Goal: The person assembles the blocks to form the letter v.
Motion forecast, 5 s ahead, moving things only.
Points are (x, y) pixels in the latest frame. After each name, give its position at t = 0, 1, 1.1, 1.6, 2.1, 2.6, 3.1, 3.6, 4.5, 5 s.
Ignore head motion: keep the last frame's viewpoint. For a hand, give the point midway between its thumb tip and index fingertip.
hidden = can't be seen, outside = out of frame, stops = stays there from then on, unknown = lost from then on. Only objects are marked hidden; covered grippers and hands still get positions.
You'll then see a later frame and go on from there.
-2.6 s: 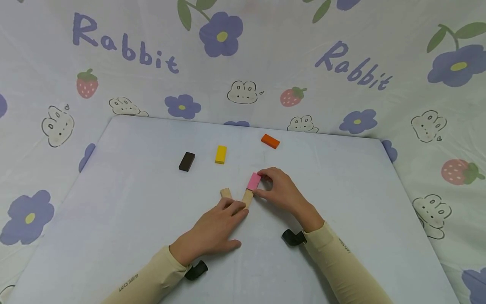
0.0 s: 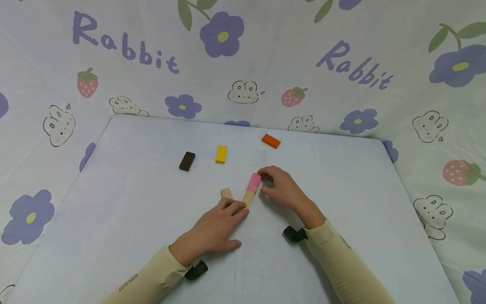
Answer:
right hand: (263, 177) (263, 177) (263, 177) (265, 171) (269, 167) (272, 161) (275, 156) (279, 153) (281, 149) (281, 146)

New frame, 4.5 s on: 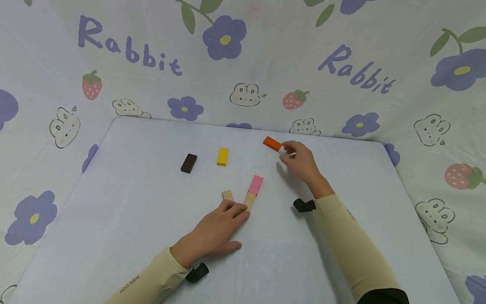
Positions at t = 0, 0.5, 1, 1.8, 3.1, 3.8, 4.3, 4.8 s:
right hand: (282, 151) (283, 148) (282, 148) (281, 149) (276, 146) stops

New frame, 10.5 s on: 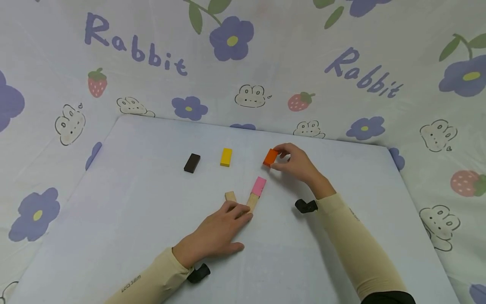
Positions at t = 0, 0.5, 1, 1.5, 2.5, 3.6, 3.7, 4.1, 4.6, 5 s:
orange block: (270, 158) (269, 160) (270, 161) (269, 164) (267, 169) stops
right hand: (274, 157) (273, 159) (273, 160) (273, 163) (270, 167) (269, 170) (269, 170) (269, 170) stops

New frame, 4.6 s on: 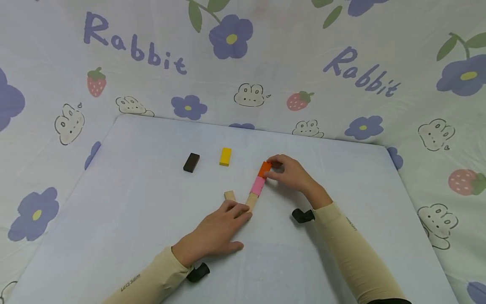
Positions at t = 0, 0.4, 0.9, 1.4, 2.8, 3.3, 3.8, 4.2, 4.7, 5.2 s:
right hand: (268, 167) (269, 165) (274, 161) (276, 164) (272, 178) (269, 182) (264, 187) (262, 192) (256, 199) (248, 207)

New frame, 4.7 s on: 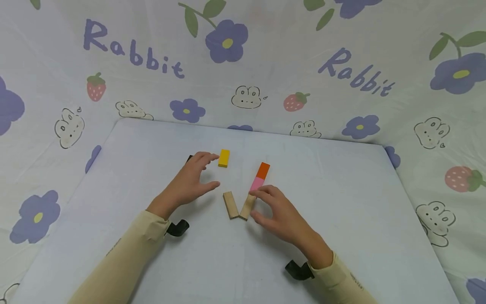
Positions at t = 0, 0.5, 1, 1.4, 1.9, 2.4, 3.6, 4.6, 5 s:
left hand: (226, 169) (224, 166) (224, 166) (224, 166) (224, 166) (223, 164) (226, 154) (230, 155) (231, 155)
right hand: (254, 200) (246, 208) (241, 215) stops

